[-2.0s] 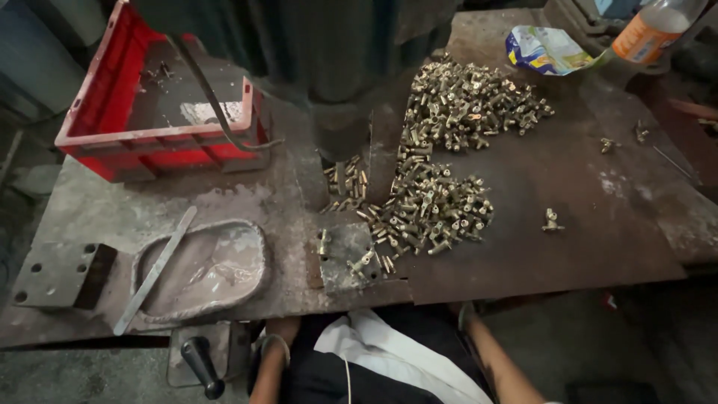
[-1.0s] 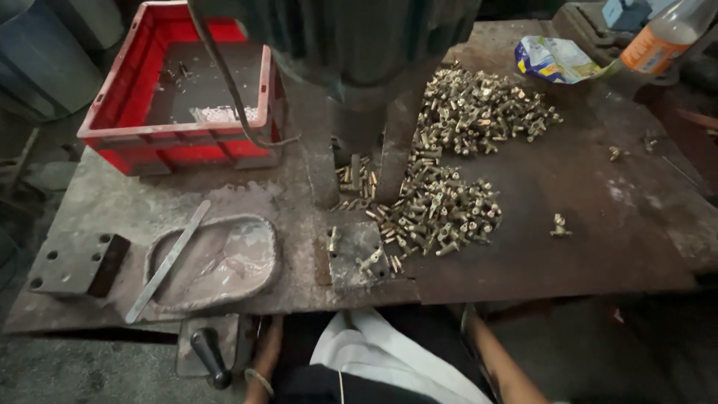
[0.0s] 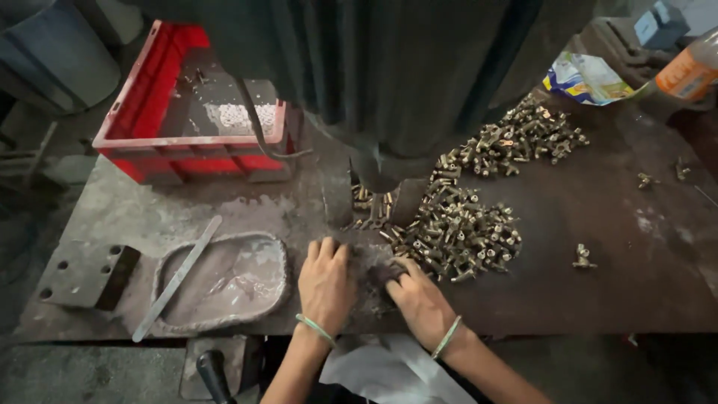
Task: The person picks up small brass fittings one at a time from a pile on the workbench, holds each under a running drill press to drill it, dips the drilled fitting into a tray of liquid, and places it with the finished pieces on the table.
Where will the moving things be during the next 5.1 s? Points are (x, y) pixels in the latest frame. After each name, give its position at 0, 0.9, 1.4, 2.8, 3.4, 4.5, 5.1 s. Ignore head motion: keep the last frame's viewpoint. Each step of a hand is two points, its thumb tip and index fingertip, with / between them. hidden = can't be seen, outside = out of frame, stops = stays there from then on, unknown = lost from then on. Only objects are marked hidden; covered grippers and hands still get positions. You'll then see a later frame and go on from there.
brass tee fitting: (375, 252) (376, 210) (354, 212) (366, 208) (378, 208) (388, 208) (384, 212)
dark gripping rag: (384, 275) (395, 221) (381, 218) (389, 197) (394, 199) (394, 209) (392, 211)
left hand: (349, 271)/(345, 251) (378, 229)/(368, 201) (452, 228)/(446, 211) (373, 273)/(376, 244) (421, 299)/(416, 296) (294, 281)/(296, 273) (363, 270)/(357, 251)
right hand: (400, 292)/(393, 281) (383, 228)/(379, 208) (374, 223)/(383, 215) (384, 218)/(369, 206) (387, 219)/(374, 212) (377, 223)/(370, 211) (377, 225)/(368, 220)

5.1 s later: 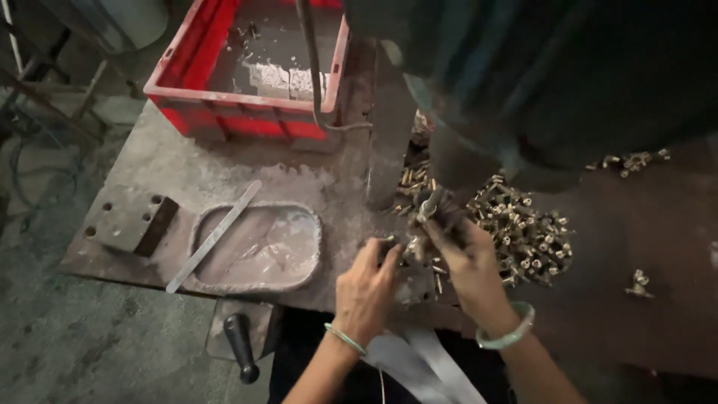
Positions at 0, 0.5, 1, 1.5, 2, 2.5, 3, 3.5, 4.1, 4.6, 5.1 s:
brass tee fitting: (427, 208) (426, 209) (429, 208) (419, 222) hidden hidden hidden hidden hidden hidden hidden
brass tee fitting: (413, 247) (413, 247) (413, 247) (413, 247) (413, 247) (433, 234) (428, 210) (420, 225) (438, 203) (436, 207) (435, 215)
slim brass stem tool: hidden hidden (381, 245) (388, 246) (396, 246) stops
dark gripping rag: (448, 213) (448, 214) (451, 215) (434, 233) (447, 316) (448, 238) (441, 224) (442, 227) (455, 205) (451, 203) (449, 231)
left hand: (402, 269)/(399, 249) (389, 266)/(388, 236) (386, 268)/(379, 246) (406, 253)/(421, 230) (362, 315)/(368, 301) (427, 256)/(426, 227) (410, 272)/(411, 250) (445, 288)/(451, 276) (405, 293)/(430, 263) (455, 259)/(453, 258) (390, 303)/(393, 277)
right hand: (429, 227)/(418, 218) (430, 225)/(421, 217) (433, 225)/(424, 218) (425, 246)/(419, 227) (455, 324)/(453, 304) (425, 254)/(419, 235) (420, 232)/(415, 227) (432, 238)/(434, 217) (440, 226)/(428, 211) (438, 226)/(428, 216) (427, 233)/(424, 213)

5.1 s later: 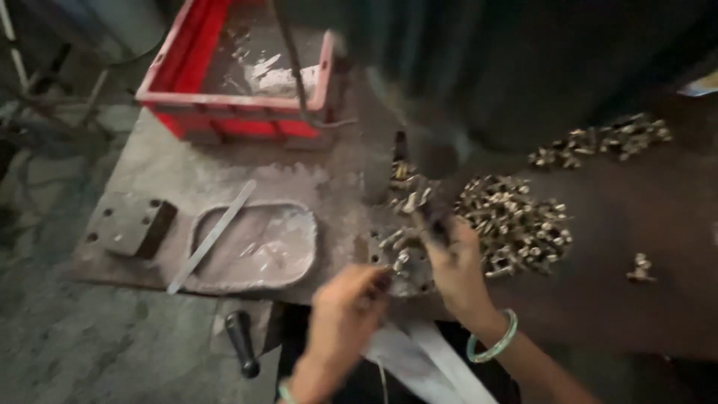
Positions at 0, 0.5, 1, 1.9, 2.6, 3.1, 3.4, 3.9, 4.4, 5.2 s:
brass tee fitting: (417, 202) (411, 205) (411, 201) (418, 203) (414, 204) (426, 217) hidden hidden hidden hidden
brass tee fitting: (401, 263) (401, 263) (401, 263) (401, 263) (401, 263) (401, 263) (401, 263) (409, 214) (408, 207) (406, 208)
slim brass stem tool: (390, 239) (390, 239) (390, 239) hidden (371, 232) (384, 239) (391, 242) stops
dark gripping rag: (436, 219) (433, 215) (432, 210) (440, 212) (436, 213) (449, 224) (437, 295) (432, 226) (429, 218) (432, 206)
small brass pin: hidden (302, 261) (382, 283) hidden hidden hidden hidden hidden hidden hidden
left hand: (380, 293)/(382, 267) (296, 261)/(301, 255) (375, 299)/(372, 287) (390, 261)/(393, 243) (371, 251)/(358, 219) (388, 245)/(392, 231) (345, 287)/(352, 275) (410, 237)/(402, 204) (457, 293)/(460, 274) (413, 285)/(424, 268)
right hand: (415, 222)/(411, 203) (414, 221)/(405, 209) (415, 219)/(405, 208) (420, 218)/(412, 206) (419, 219)/(411, 211) (434, 255)/(433, 243) (444, 317)/(439, 300) (411, 238)/(407, 214) (406, 222)/(401, 214) (417, 226)/(403, 207)

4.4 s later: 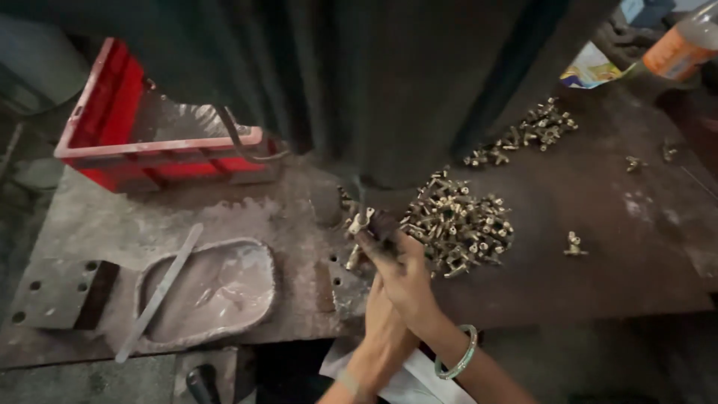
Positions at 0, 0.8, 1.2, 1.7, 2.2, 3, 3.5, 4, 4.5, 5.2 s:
slim brass stem tool: (353, 257) (353, 257) (353, 257) (353, 257) (353, 257) (353, 257) (353, 257) (343, 257) (328, 243) (344, 264)
dark gripping rag: (383, 229) (384, 218) (383, 214) (386, 228) (387, 225) (387, 224) (387, 223) (389, 224) (391, 224) (401, 295)
left hand: (424, 297)/(424, 278) (380, 296)/(388, 278) (411, 304)/(405, 295) (391, 323)/(394, 307) (258, 298)/(261, 287) (339, 307)/(336, 291) (338, 281)/(331, 270) (340, 275)/(337, 259) (324, 259)/(299, 219) (312, 326)/(317, 311)
right hand: (361, 237)/(356, 230) (372, 239)/(357, 223) (372, 233)/(360, 229) (371, 245)/(365, 227) (368, 241)/(360, 233) (370, 234)/(360, 228) (369, 235)/(359, 229) (372, 239)/(363, 232) (379, 240)/(371, 226) (411, 316)/(399, 302)

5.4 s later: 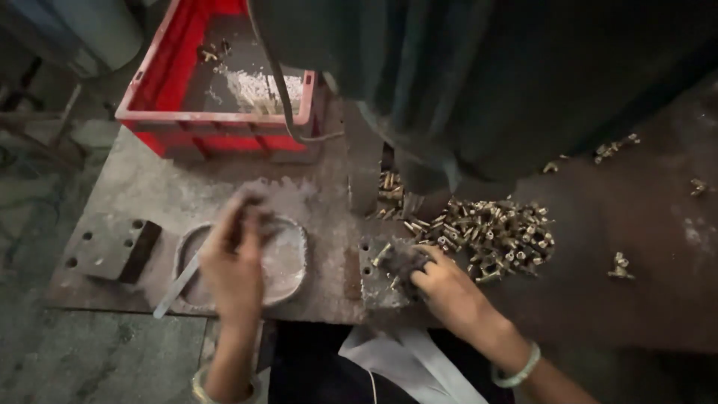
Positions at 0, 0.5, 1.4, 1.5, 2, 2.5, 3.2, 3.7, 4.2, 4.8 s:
brass tee fitting: (397, 281) (418, 214) (384, 222) (386, 217) (387, 212) (403, 213) (409, 215) (412, 213) (409, 215) (405, 218)
brass tee fitting: hidden hidden (432, 288) (424, 285) (407, 282) (394, 280) stops
slim brass stem tool: (381, 255) (381, 255) (381, 255) (381, 255) (381, 255) (381, 255) (381, 255) (381, 255) (376, 250) (366, 241)
dark gripping rag: (406, 263) (433, 230) (421, 213) (423, 209) (421, 211) (427, 228) (424, 222) (428, 222) (429, 225) (423, 226)
small brass pin: hidden hidden hidden hidden hidden hidden (299, 274) (377, 287) hidden hidden
left hand: (273, 223)/(276, 207) (401, 229)/(399, 206) (416, 308)/(420, 285) (396, 297)/(405, 271) (417, 294)/(420, 278) (365, 320)/(376, 293) (286, 282)/(290, 270) (372, 303)/(369, 289) (378, 272)/(377, 256) (355, 260)/(343, 225)
right hand: (431, 288)/(413, 277) (411, 237)/(407, 222) (403, 230)/(392, 222) (405, 230)/(393, 223) (408, 228)/(395, 218) (410, 232)/(404, 229) stops

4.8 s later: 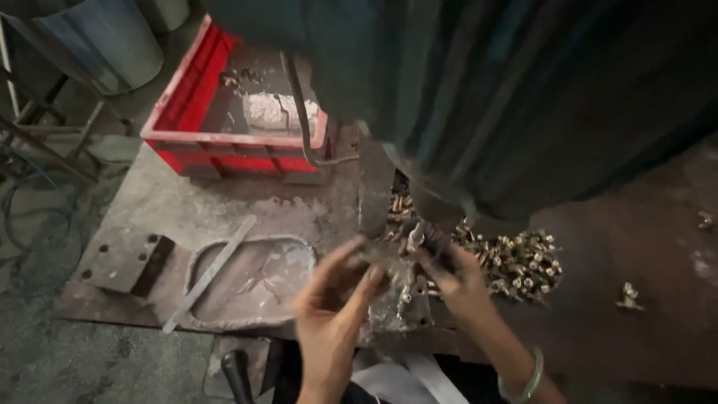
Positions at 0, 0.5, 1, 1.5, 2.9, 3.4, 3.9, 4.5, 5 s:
brass tee fitting: (416, 236) (417, 240) (425, 264) hidden hidden hidden hidden hidden hidden
brass tee fitting: (405, 297) (405, 297) (405, 297) hidden (407, 240) (409, 236) (415, 232) (416, 238) (418, 241)
brass tee fitting: hidden hidden hidden hidden (467, 324) (426, 310) (400, 301) stops
slim brass stem tool: (384, 258) (391, 249) hidden hidden (402, 270) stops
dark gripping rag: (436, 245) (437, 255) (445, 274) (415, 286) (436, 235) (434, 233) (436, 237) (437, 248) (438, 250)
small brass pin: hidden hidden hidden hidden hidden (458, 335) hidden hidden (333, 300)
left hand: (373, 277)/(361, 241) (374, 268)/(366, 239) (380, 294)/(392, 269) (314, 250)/(309, 228) (442, 340)/(455, 319) (415, 322)/(427, 299) (463, 367)/(474, 338) (284, 293)/(290, 285) (322, 308)/(326, 297)
right hand: (422, 255)/(414, 244) (422, 262)/(416, 245) (433, 300)/(430, 285) (437, 315)/(421, 303) (421, 249)/(404, 237) (422, 249)/(407, 239) (414, 252)/(407, 242) (416, 257)/(407, 249) (421, 256)/(410, 246)

